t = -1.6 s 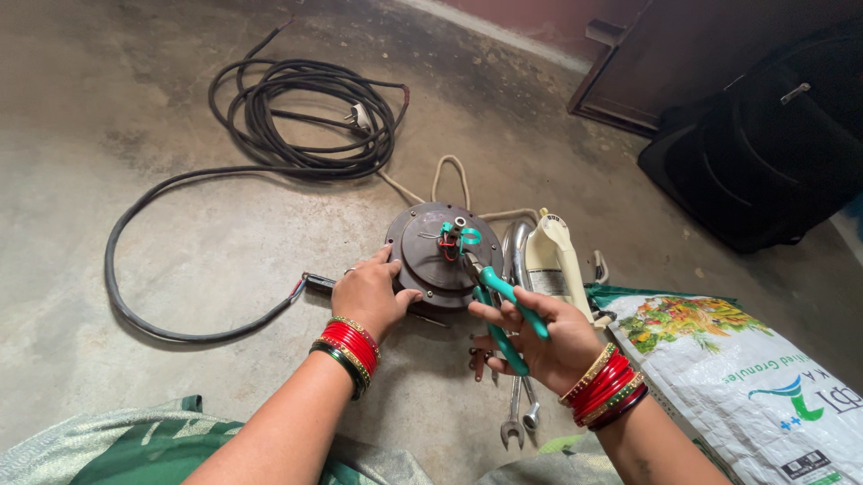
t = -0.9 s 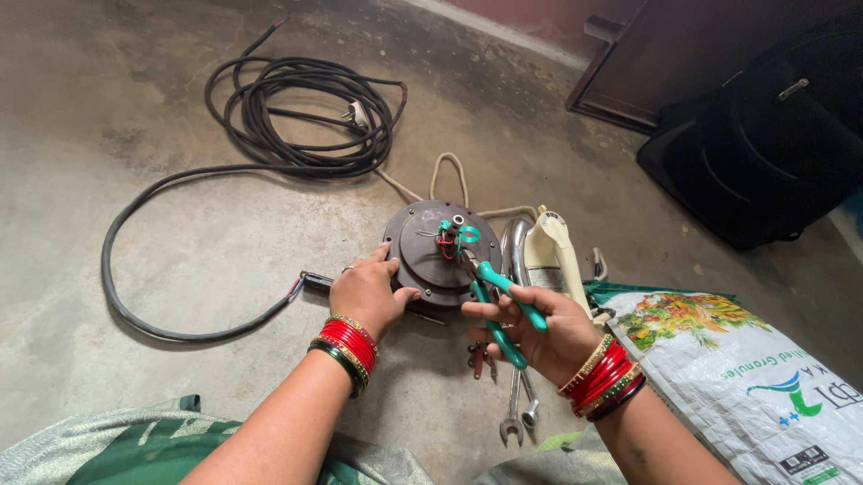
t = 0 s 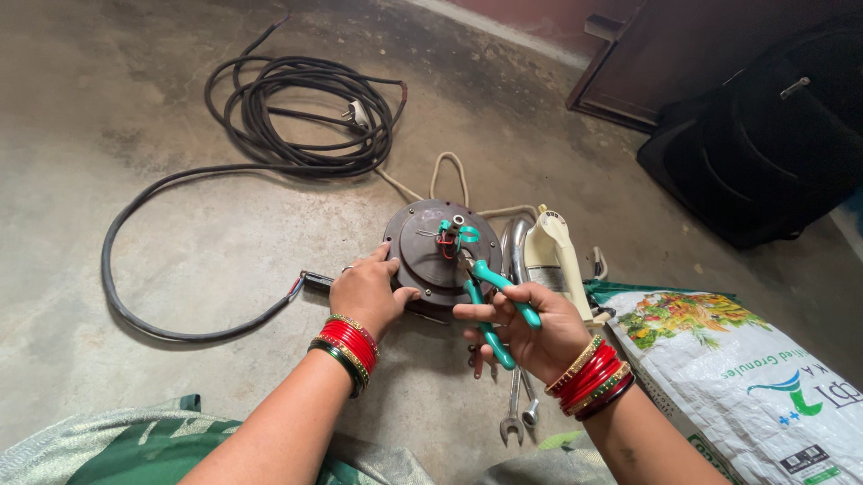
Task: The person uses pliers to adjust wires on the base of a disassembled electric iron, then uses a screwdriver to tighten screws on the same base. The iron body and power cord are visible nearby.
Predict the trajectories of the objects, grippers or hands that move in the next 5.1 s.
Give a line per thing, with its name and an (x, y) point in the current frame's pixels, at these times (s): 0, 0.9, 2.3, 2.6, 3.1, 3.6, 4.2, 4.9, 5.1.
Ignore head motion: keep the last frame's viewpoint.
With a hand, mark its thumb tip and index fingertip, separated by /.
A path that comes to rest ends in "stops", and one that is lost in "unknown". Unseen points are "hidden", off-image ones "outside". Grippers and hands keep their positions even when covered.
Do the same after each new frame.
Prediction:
teal-handled cutting pliers: (488, 292) (481, 288) (494, 290) (488, 293) (475, 296) (477, 282) (509, 256) (488, 288) (485, 280)
right hand: (510, 287)/(500, 306) (499, 282)/(494, 299) (510, 287)/(498, 306) (509, 298)/(499, 319) (495, 299)/(485, 318) (489, 297)/(478, 306) (510, 252)/(493, 254) (511, 295)/(495, 308) (506, 290)/(494, 301)

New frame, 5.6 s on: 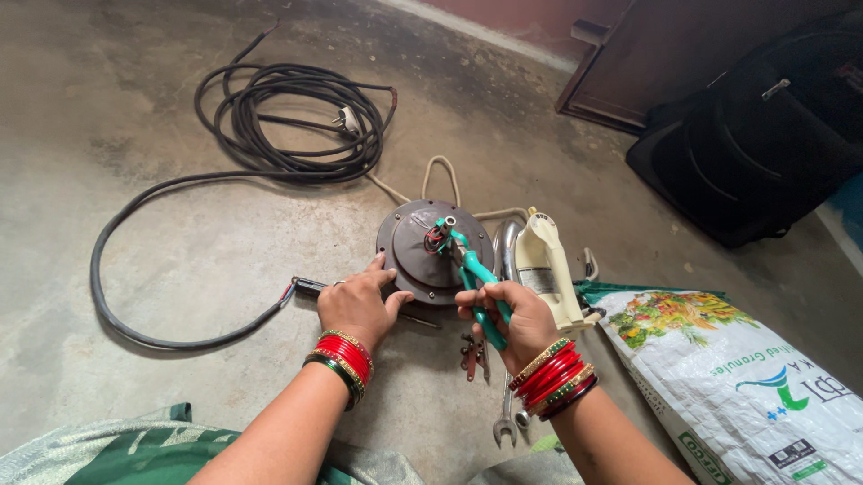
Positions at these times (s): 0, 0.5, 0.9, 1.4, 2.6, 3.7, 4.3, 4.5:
teal-handled cutting pliers: (473, 280) (456, 290) (408, 264) (272, 250) (265, 258) stops
black-handled screwdriver: (341, 296) (341, 296) (341, 296) (341, 296) (372, 296) (553, 242) (522, 247) (524, 248)
left hand: (408, 294)/(390, 276) (426, 268)/(412, 281) (422, 259)/(418, 270) (293, 258)/(274, 241) (371, 297)/(347, 301) (408, 270)/(380, 230) (414, 282)/(371, 252) (414, 283)/(365, 251)
right hand: (494, 285)/(482, 296) (465, 317)/(442, 321) (398, 315)/(401, 309) (452, 322)/(452, 320) (488, 313)/(491, 302) (533, 242)/(568, 221) (510, 251)/(529, 237) (512, 249)/(531, 235)

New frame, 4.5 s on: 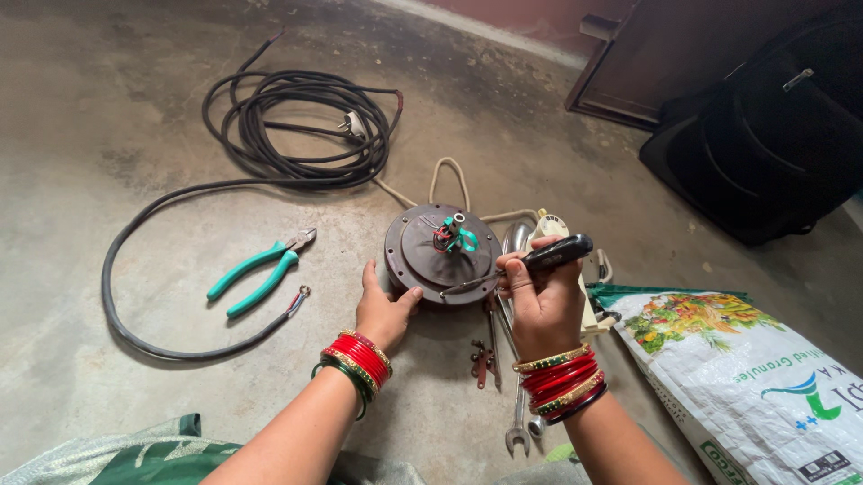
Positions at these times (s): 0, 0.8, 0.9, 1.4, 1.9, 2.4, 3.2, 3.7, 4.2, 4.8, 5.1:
black-handled screwdriver: (522, 265) (509, 255) (495, 253) (478, 250) (471, 245) (468, 240) (455, 241) (472, 249) (482, 248) (477, 234) (471, 229)
left hand: (417, 293)/(367, 260) (417, 290)/(368, 249) (418, 283)/(388, 236) (450, 283)/(463, 269) (451, 283)/(462, 270) (438, 293)/(465, 271) (443, 275)/(462, 258) (461, 278)/(470, 262) (463, 269)/(469, 248) (454, 253)/(457, 215) (447, 239)/(455, 202)
right hand: (515, 260)/(534, 246) (497, 254)/(518, 238) (481, 250)/(504, 235) (454, 252)/(483, 212) (470, 229)/(468, 193) (458, 217)/(480, 169) (460, 227)/(465, 175) (466, 234)/(484, 208) (476, 227)/(477, 202) (451, 209)/(469, 183) (446, 211)/(450, 183)

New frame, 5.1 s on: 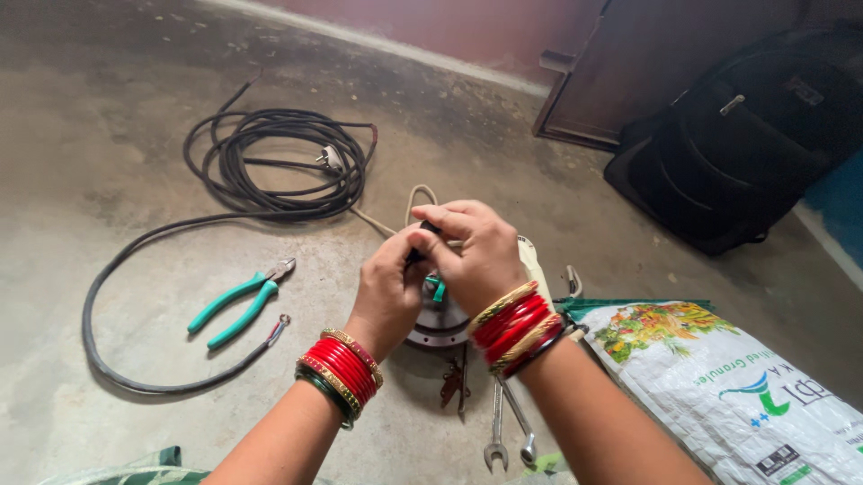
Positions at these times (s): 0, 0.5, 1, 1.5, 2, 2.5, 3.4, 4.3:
black-handled screwdriver: (417, 248) (379, 260) (368, 265) (342, 266) (361, 266) (351, 258) (361, 253) (372, 259)
left hand: (421, 258)/(427, 223) (421, 242)/(385, 221) (366, 214)/(377, 265) (301, 198)/(319, 202) (333, 189)/(336, 233) (354, 225)/(319, 220) (350, 225)/(349, 196) (368, 237)/(373, 200)
right hand: (417, 232)/(420, 206) (432, 228)/(451, 216) (411, 289)/(448, 257) (413, 279)/(449, 261) (414, 279)/(452, 258) (408, 315)/(471, 274) (412, 327)/(466, 273) (411, 334)/(465, 272)

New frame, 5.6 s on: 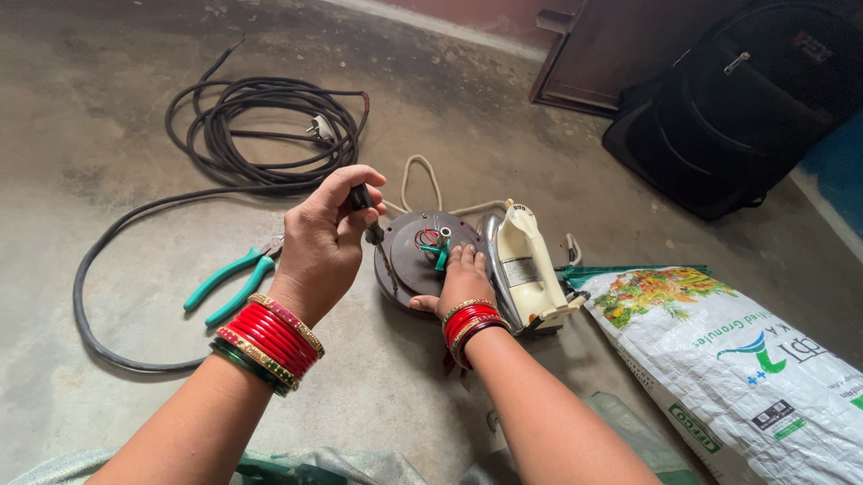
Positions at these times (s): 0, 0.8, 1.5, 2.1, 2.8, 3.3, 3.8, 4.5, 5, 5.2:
left hand: (372, 208)/(379, 182) (379, 208)/(369, 175) (374, 206)/(369, 173) (378, 206)/(367, 170) (374, 221)/(372, 186) (377, 199)/(371, 166) (397, 207)/(372, 181) (371, 196)/(361, 156) (383, 198)/(353, 187) (381, 198)/(355, 154)

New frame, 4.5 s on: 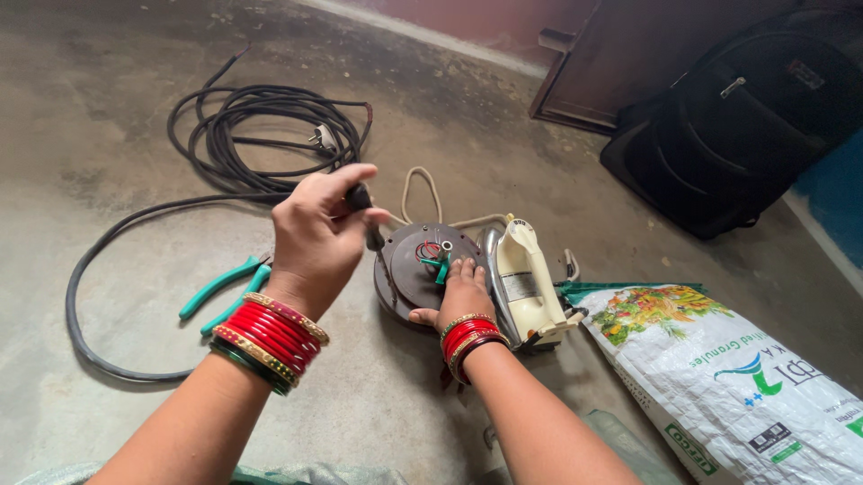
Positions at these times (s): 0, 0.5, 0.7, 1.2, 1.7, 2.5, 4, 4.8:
left hand: (376, 211)/(367, 172) (387, 213)/(357, 201) (386, 213)/(361, 169) (395, 215)/(388, 185) (364, 208)/(365, 174) (371, 205)/(349, 175) (366, 217)/(374, 175) (366, 206)/(364, 172)

